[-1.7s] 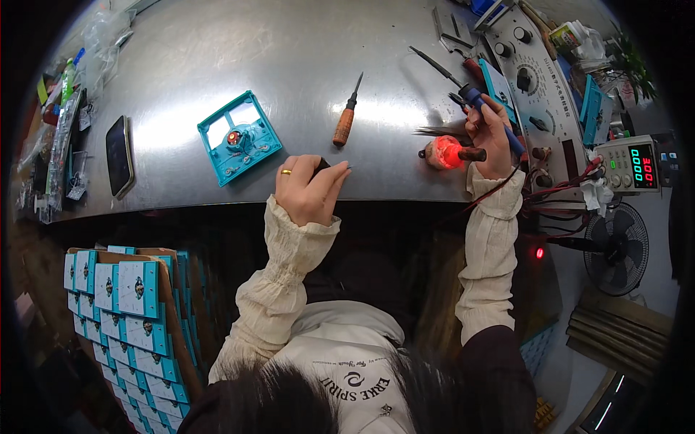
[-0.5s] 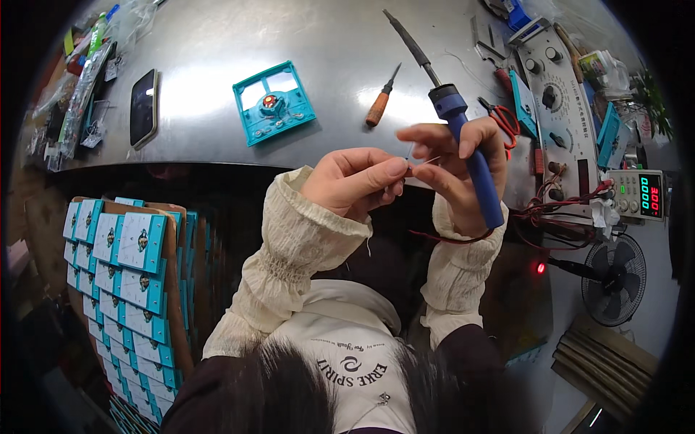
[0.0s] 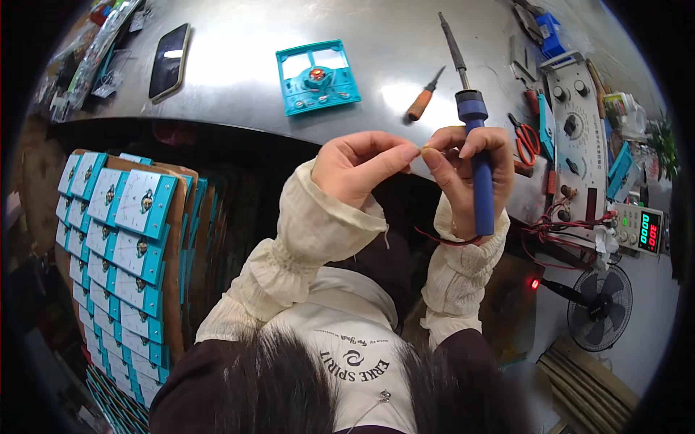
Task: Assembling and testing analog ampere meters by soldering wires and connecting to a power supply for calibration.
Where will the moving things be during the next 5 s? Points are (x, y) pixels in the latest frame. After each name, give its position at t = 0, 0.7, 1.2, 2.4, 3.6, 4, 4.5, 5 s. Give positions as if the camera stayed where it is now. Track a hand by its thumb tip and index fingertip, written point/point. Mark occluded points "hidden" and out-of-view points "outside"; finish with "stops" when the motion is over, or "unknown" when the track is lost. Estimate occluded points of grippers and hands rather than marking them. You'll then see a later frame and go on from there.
blue soldering iron: (471, 112) (475, 116) (427, 155) (411, 52) (409, 100) (407, 107) stops
teal analog ammeter: (317, 77) (317, 77) (317, 77) (317, 77) (345, 79) stops
short thin wire: (420, 150) (342, 96) (343, 99) (342, 98) (355, 110) (356, 112) (363, 111) (362, 112)
left hand: (401, 147)/(406, 150) (337, 107)/(329, 100) (339, 110)/(331, 104) (337, 107)/(330, 100) (344, 113)/(335, 106) (339, 121)/(341, 107) (352, 114)/(344, 105) (351, 113)/(340, 105)
right hand: (427, 155)/(466, 145) (489, 144)/(497, 127) (433, 173)/(453, 160) (389, 73)/(393, 58) (367, 121)/(381, 113) (369, 128)/(379, 118) stops

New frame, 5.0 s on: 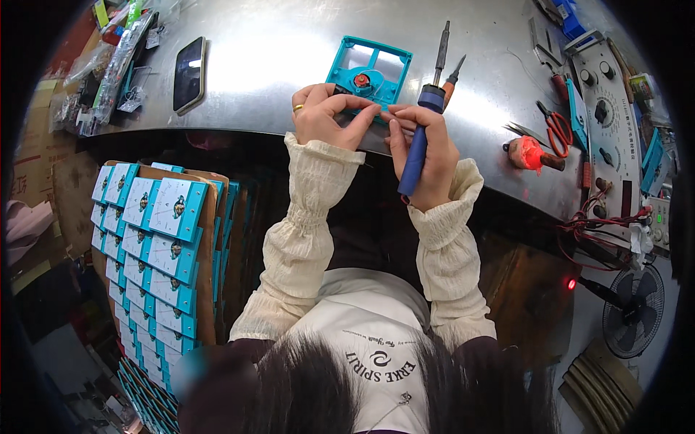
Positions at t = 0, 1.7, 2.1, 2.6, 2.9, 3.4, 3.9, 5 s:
blue soldering iron: (431, 101) (559, 103) (556, 102) (556, 101) (596, 144) (463, 162) stops
short thin wire: (383, 110) (374, 108) (375, 107) (375, 104) (380, 101) (380, 97) stops
right hand: (394, 125)/(403, 111) (569, 107)/(567, 111) (568, 106)/(566, 110) (568, 105)/(564, 110) (607, 156)/(599, 156) (474, 173)/(489, 169) (472, 171)/(485, 167) (477, 171)/(489, 167)

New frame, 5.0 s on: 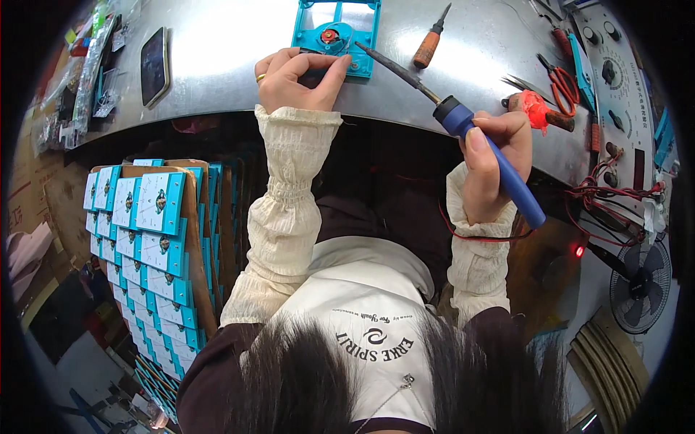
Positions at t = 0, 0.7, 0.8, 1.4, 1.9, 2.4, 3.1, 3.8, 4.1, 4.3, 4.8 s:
blue soldering iron: (456, 118) hidden hidden outside outside outside outside outside hidden hidden hidden
teal analog ammeter: (335, 35) (335, 34) (334, 33) (339, 33) (340, 27) (336, 30) (336, 30) (339, 35) (353, 64) (353, 64) (362, 62)
red alligator clip lead: hidden hidden hidden hidden hidden (403, 198) (446, 205) (433, 190) (466, 176) (421, 133) (395, 147)
black alligator clip lead: hidden hidden hidden hidden hidden (361, 202) (434, 185) (417, 179) (450, 161) (401, 121) (369, 130)
left hand: (348, 68)/(332, 64) (344, 60)/(300, 43) (345, 59)/(291, 29) (358, 58)/(318, 3) (357, 43)/outside (346, 184)/(363, 182) (386, 150)/(328, 92) (363, 74)/outside (364, 120)/(341, 61) (347, 103)/(345, 89) (365, 106)/(360, 88)

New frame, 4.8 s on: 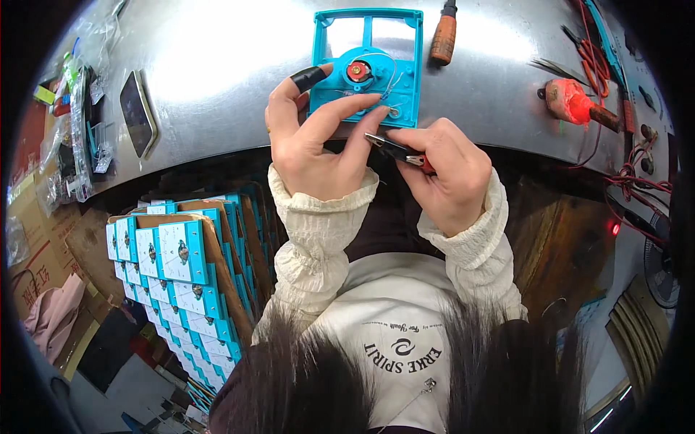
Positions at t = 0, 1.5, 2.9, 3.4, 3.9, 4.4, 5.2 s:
teal analog ammeter: (366, 67) (372, 67) (405, 111) (428, 109) (453, 123) (456, 125) (386, 133)
red alligator clip lead: (424, 164) (440, 160) (444, 215) (507, 201) (474, 193) (480, 197) (435, 203)
black alligator clip lead: (391, 148) (410, 146) (411, 187) (424, 191) (445, 205) (448, 205) (394, 215)
left hand: (380, 119)/(371, 100) (383, 103)/(366, 92) (380, 148)/(354, 114) (401, 145)/(371, 110) (426, 164)/(391, 118) (427, 163)/(398, 120) (360, 180)/(334, 138)
right hand: (405, 156)/(401, 134) (411, 149)/(417, 118) (412, 200)/(428, 193) (518, 193)/(520, 191) (469, 199)/(485, 195) (470, 203)/(491, 194) (425, 207)/(443, 194)

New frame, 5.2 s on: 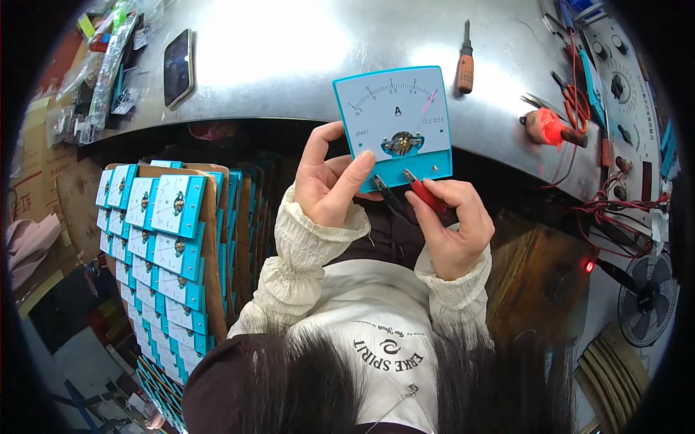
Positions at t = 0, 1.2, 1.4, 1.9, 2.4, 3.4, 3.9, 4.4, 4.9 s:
teal analog ammeter: (395, 126) (417, 106) (357, 131) (98, 280) hidden hidden hidden hidden hidden
teal analog ammeter: (593, 87) (593, 87) (593, 87) (593, 87) (593, 87) (591, 82) (485, 39) (432, 110) (435, 105)
red alligator clip lead: (425, 192) (526, 217) (421, 216) (391, 198) (423, 205) (490, 261) (499, 238) (424, 193) (474, 193)
black alligator clip lead: (389, 195) (392, 195) (393, 195) (371, 190) (417, 211) (485, 245) (484, 218) (451, 195) (410, 170)
left hand: (368, 157)/(352, 126) (402, 157)/(373, 119) (340, 186)/(300, 162) (112, 293)/(110, 292) (96, 260)/(90, 253) (580, 90)/(592, 83) (466, 51)/(447, 21) (402, 150)/(399, 101) (396, 123)/(403, 104)
right hand: (415, 197)/(433, 183) (505, 213)/(517, 208) (401, 211)/(404, 197) (377, 199)/(376, 186) (414, 206)/(419, 192) (481, 254)/(492, 251) (480, 231)/(494, 226) (414, 192)/(430, 184) (457, 200)/(474, 188)

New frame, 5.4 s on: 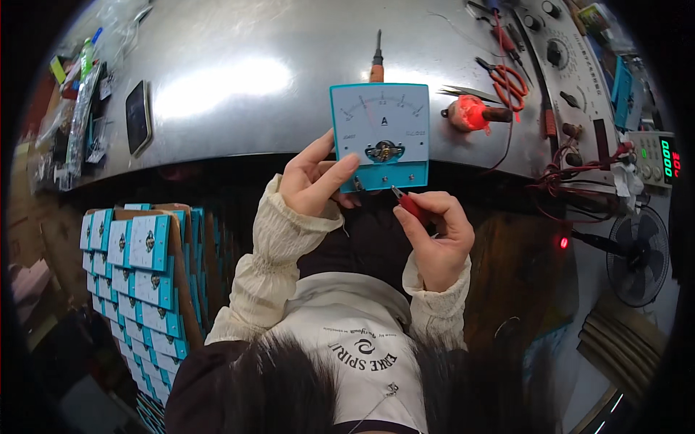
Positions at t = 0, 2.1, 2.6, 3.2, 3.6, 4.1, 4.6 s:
teal analog ammeter: (380, 137) (372, 135) (372, 138) (381, 153) (386, 157) (363, 144) (404, 223)
red alligator clip lead: (409, 204) (393, 196) (392, 198) (385, 220) (386, 225) (386, 206) (371, 270)
black alligator clip lead: (363, 196) (363, 200) (359, 202) (349, 216) (350, 219) (354, 210) hidden
left hand: (350, 161)/(344, 125) (345, 160)/(338, 127) (342, 156)/(344, 131) (335, 161)/(359, 146) (342, 163)/(360, 148) (335, 171)/(329, 135) (363, 225)/(379, 188)
right hand: (397, 211)/(412, 199) (387, 203)/(403, 198) (390, 209)/(407, 200) (424, 207)/(418, 204) (425, 210)/(419, 206) (417, 190)/(405, 185) (398, 262)/(389, 249)

